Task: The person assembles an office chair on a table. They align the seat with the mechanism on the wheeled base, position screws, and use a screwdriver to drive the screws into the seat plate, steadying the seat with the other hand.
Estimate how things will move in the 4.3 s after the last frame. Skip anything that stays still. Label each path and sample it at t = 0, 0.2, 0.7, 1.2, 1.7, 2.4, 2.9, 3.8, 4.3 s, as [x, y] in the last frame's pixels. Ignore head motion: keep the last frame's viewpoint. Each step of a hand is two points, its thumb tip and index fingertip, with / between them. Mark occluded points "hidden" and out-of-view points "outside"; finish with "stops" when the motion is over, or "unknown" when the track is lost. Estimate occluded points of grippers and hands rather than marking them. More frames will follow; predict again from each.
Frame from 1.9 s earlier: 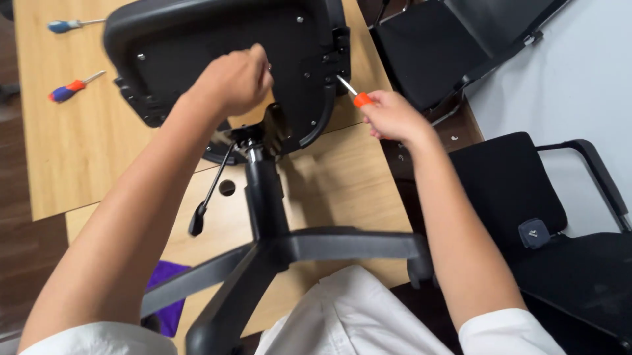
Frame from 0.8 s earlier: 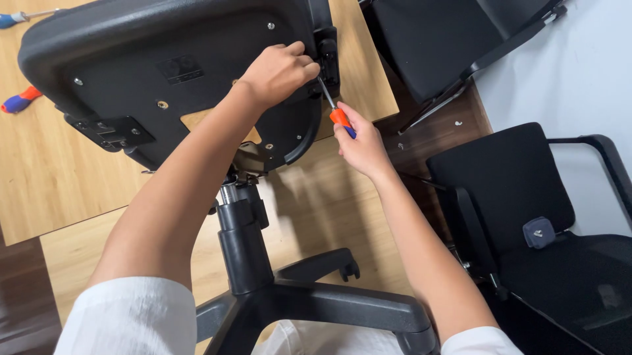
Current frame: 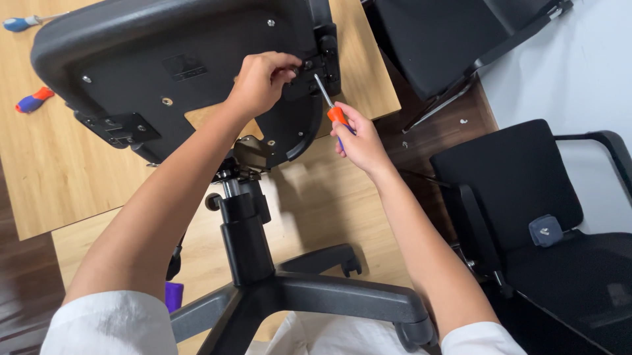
orange and blue screwdriver: [335, 113] [337, 114] [333, 136] [301, 180] [180, 246] [146, 262] [148, 262] [148, 265] [129, 276]
black wheeled chair base with mechanism: [254, 279] [254, 279] [254, 279] [254, 279] [256, 286] [261, 300] [254, 310] [238, 326] [193, 354]
small black screw: [299, 67] [294, 77] [255, 88] [171, 163] [85, 238] [92, 233] [100, 214] [78, 229] [62, 239]
left hand: [291, 72]/[297, 62] [289, 82]/[287, 71] [253, 92]/[255, 81] [178, 166]/[164, 148] [90, 237]/[67, 230] [93, 235]/[70, 221] [103, 215]/[87, 204] [65, 208]/[86, 207] [68, 242]/[66, 235]
right hand: [335, 125]/[335, 102] [336, 125]/[336, 105] [334, 144]/[330, 128] [306, 197]/[306, 162] [185, 270]/[187, 225] [147, 276]/[152, 258] [146, 278]/[150, 254] [147, 276]/[150, 266] [131, 288]/[134, 274]

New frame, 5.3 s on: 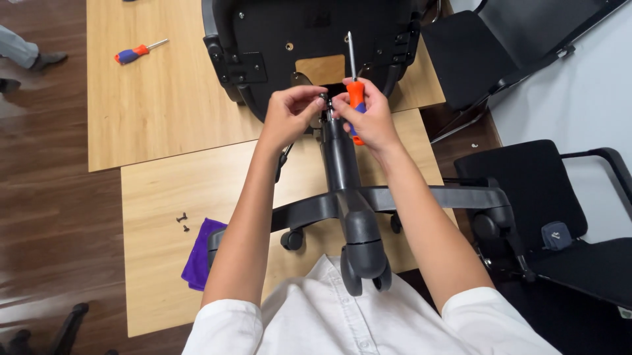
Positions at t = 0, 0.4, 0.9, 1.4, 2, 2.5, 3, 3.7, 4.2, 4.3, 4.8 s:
orange and blue screwdriver: [355, 90] [377, 88] [403, 75] [403, 76] [399, 77] [399, 75] [400, 77] [396, 87] stops
black chair seat with armrests: [316, 37] [316, 37] [316, 37] [320, 35] [315, 37] [315, 38] [325, 39] [328, 35] [329, 38] [329, 39] [329, 43]
small black screw: [327, 100] [349, 100] [378, 85] [379, 85] [377, 84] [373, 81] [374, 80] hidden hidden hidden hidden
left hand: [322, 101]/[325, 90] [345, 100]/[346, 97] [351, 80]/[356, 65] [314, 5]/outside [316, 8]/outside outside [332, 17]/outside [338, 28]/outside [340, 38]/outside [338, 39]/[339, 2] [338, 46]/[339, 10]
right hand: [336, 101]/[343, 80] [351, 103]/[367, 79] [379, 88]/[397, 65] [379, 88]/[399, 65] [377, 88]/[397, 65] [374, 86]/[395, 65] [374, 83]/[396, 65] [372, 79]/[392, 75] stops

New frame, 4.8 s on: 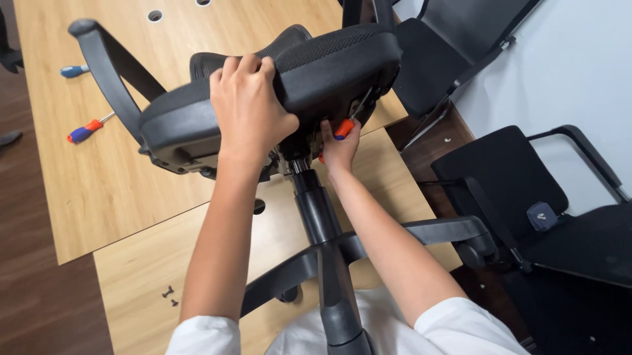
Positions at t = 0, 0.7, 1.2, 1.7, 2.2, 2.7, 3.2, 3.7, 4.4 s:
orange and blue screwdriver: [347, 125] [344, 121] [346, 122] [349, 164] [340, 159] [342, 157] [342, 155] [338, 156] [344, 156]
black chair seat with armrests: [274, 97] [272, 103] [268, 107] [276, 107] [269, 108] [268, 109] [267, 109] [270, 105] [278, 101]
left hand: [276, 111]/[269, 80] [253, 122]/[242, 80] [248, 124]/[238, 86] [251, 125]/[241, 87] [249, 126]/[240, 88] [249, 126]/[238, 89] [249, 126]/[238, 89] [261, 120]/[251, 82] [265, 118]/[255, 77]
right hand: [323, 119]/[340, 115] [320, 118]/[337, 114] [320, 122]/[338, 113] [344, 176]/[348, 154] [338, 172]/[340, 150] [344, 170]/[343, 142] [340, 167]/[346, 141] [337, 167]/[341, 143] [343, 166]/[346, 145]

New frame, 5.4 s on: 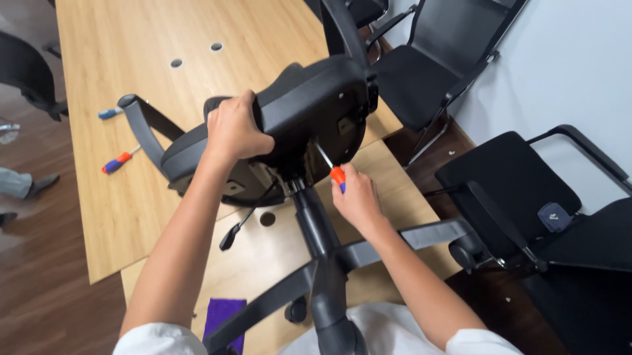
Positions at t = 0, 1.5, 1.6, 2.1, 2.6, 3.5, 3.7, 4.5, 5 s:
left hand: [262, 140]/[252, 105] [267, 135]/[262, 91] [267, 135]/[262, 91] [269, 134]/[265, 92] [272, 137]/[268, 97] [277, 145]/[273, 100] [279, 143]/[276, 107] [273, 147]/[266, 103] [256, 141]/[249, 97]
right hand: [333, 181]/[340, 169] [335, 189]/[348, 172] [335, 187]/[346, 177] [345, 177]/[341, 184] [337, 182]/[338, 183] [341, 185]/[346, 181] [344, 185]/[343, 185] [343, 184]/[350, 177] [337, 184]/[345, 175]

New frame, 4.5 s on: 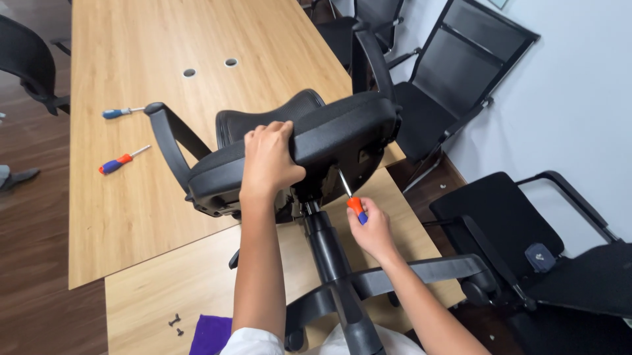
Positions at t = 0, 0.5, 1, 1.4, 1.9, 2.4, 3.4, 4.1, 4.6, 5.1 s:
black chair seat with armrests: [294, 155] [285, 151] [277, 146] [266, 149] [270, 148] [278, 150] [279, 152] [277, 137] [283, 140] [286, 139]
left hand: [291, 167]/[289, 124] [275, 160]/[274, 117] [266, 145]/[264, 116] [254, 144]/[247, 111] [274, 155]/[256, 120] [276, 159]/[273, 118] [285, 163]/[274, 131] [276, 139]/[265, 110] [285, 148]/[274, 123] [295, 152]/[283, 134]

